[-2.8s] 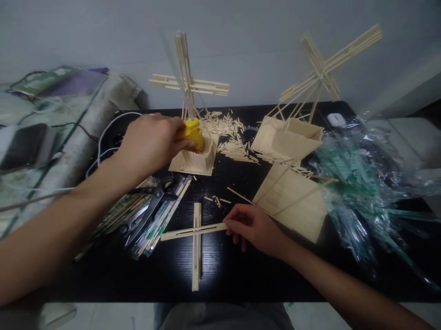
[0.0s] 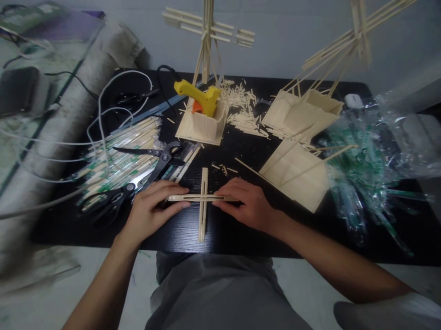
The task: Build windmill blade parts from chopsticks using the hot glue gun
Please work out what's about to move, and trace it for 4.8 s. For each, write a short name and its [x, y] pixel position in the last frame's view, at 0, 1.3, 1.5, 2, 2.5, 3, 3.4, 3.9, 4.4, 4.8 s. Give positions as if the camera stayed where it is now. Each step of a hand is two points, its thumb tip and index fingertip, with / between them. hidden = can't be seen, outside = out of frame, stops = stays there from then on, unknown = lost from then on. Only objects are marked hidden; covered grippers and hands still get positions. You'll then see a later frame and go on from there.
cross-shaped chopstick windmill blade assembly: [204, 198] [203, 202] [204, 201] [204, 201] [204, 200] [204, 200] [204, 200] [206, 199] [207, 195] [214, 187]
left hand: [188, 203]/[189, 193] [193, 208]/[196, 199] [192, 208]/[196, 200] [192, 207]/[195, 198] [193, 208]/[191, 188] [160, 187]/[157, 190] [187, 223]/[181, 238] [208, 218]/[202, 227] [208, 216]/[201, 230] [210, 210]/[207, 216]
right hand: [213, 203]/[213, 197] [214, 208]/[212, 202] [214, 207]/[212, 201] [214, 205]/[214, 200] [214, 207]/[215, 199] [214, 209]/[215, 198] [220, 197]/[218, 191] [220, 197]/[218, 197] [220, 198]/[217, 198] [221, 212]/[217, 200]

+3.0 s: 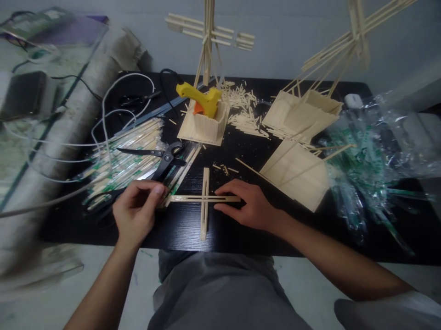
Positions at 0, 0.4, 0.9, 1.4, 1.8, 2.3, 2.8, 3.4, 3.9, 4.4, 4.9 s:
cross-shaped chopstick windmill blade assembly: [205, 199] [205, 199] [208, 198] [208, 195] [216, 187] [211, 181] [225, 183] [230, 173] [229, 181] [232, 182] [230, 176]
left hand: [162, 186]/[159, 190] [189, 222]/[183, 236] [210, 217]/[204, 226] [210, 215]/[203, 228] [211, 209]/[209, 215] [205, 196]/[203, 200] [218, 198]/[210, 196] [235, 179]/[232, 170] [231, 188]/[229, 179] [233, 189]/[234, 179] [232, 180]/[229, 175]
right hand: [215, 208]/[216, 197] [221, 196]/[219, 190] [221, 196]/[219, 197] [221, 197]/[219, 198] [222, 211]/[218, 199] [225, 212]/[222, 187] [226, 198]/[224, 184] [233, 190]/[230, 174] [231, 189]/[231, 178] [232, 181]/[233, 179] [233, 182]/[231, 175]

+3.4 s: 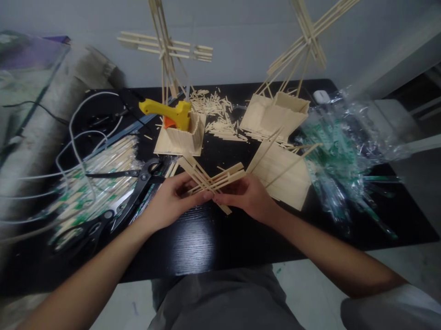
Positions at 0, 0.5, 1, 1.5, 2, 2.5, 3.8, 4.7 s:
cross-shaped chopstick windmill blade assembly: [209, 186] [209, 194] [212, 195] [209, 189] [211, 186] [213, 182] [211, 188] [214, 189]
left hand: [213, 193]/[212, 182] [212, 202]/[210, 192] [214, 202]/[215, 191] [212, 194]/[210, 187] [213, 196]/[212, 186] [211, 206]/[210, 184] [214, 195]/[214, 183] [216, 196]/[212, 185]
right hand: [212, 205]/[210, 186] [210, 204]/[211, 191] [211, 195]/[215, 191] [211, 197]/[212, 188] [212, 198]/[213, 178] [216, 193]/[216, 177] [213, 201]/[213, 182] [211, 205]/[213, 180]

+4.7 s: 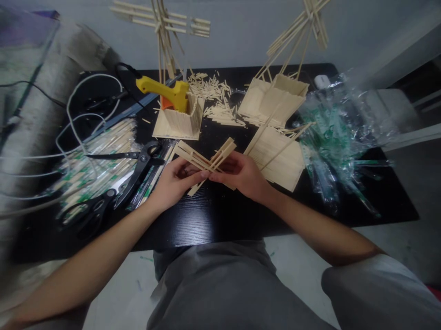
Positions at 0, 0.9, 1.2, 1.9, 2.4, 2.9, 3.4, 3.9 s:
yellow hot glue gun: [172, 94] [172, 94] [172, 94] [134, 96] [80, 99] [155, 143] [157, 148] [165, 146]
cross-shaped chopstick windmill blade assembly: [210, 169] [214, 164] [215, 162] [214, 167] [214, 166] [216, 162] [218, 159] [221, 152]
left hand: [212, 174]/[209, 165] [178, 150]/[180, 147] [151, 98]/[146, 98] unknown
right hand: [208, 182]/[210, 161] [213, 171]/[212, 160] [214, 166]/[214, 160] [213, 170]/[213, 167] [213, 172]/[213, 166] [215, 165]/[214, 161] [217, 161]/[217, 157] [220, 156]/[220, 152]

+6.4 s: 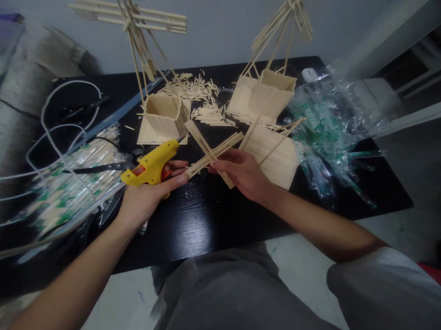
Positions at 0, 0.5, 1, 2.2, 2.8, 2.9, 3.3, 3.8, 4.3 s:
yellow hot glue gun: [152, 164] [154, 163] [155, 163] [152, 163] [155, 178] [157, 180] [161, 182] stops
left hand: [188, 175]/[180, 161] [191, 179]/[183, 168] [192, 179]/[186, 168] [176, 163]/[174, 164] [175, 180]/[162, 183] [178, 182]/[162, 187] [181, 185]/[167, 190] stops

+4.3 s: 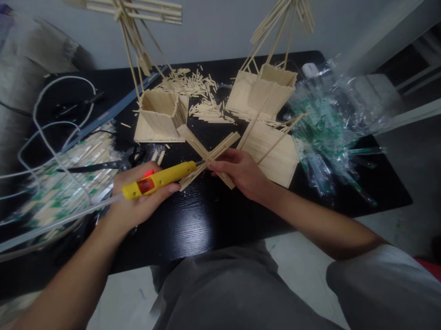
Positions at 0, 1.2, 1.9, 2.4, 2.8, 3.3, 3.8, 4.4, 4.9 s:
yellow hot glue gun: [159, 181] [161, 188] [159, 187] [163, 190] [161, 188] [160, 187] [162, 188] [159, 187] [148, 180]
left hand: [178, 182]/[162, 189] [180, 190]/[164, 191] [179, 188]/[163, 190] [179, 190]/[170, 187] [179, 188]/[167, 186] [178, 187]/[168, 187] [180, 188]/[168, 187] [178, 187]/[167, 187] [172, 182]/[160, 178]

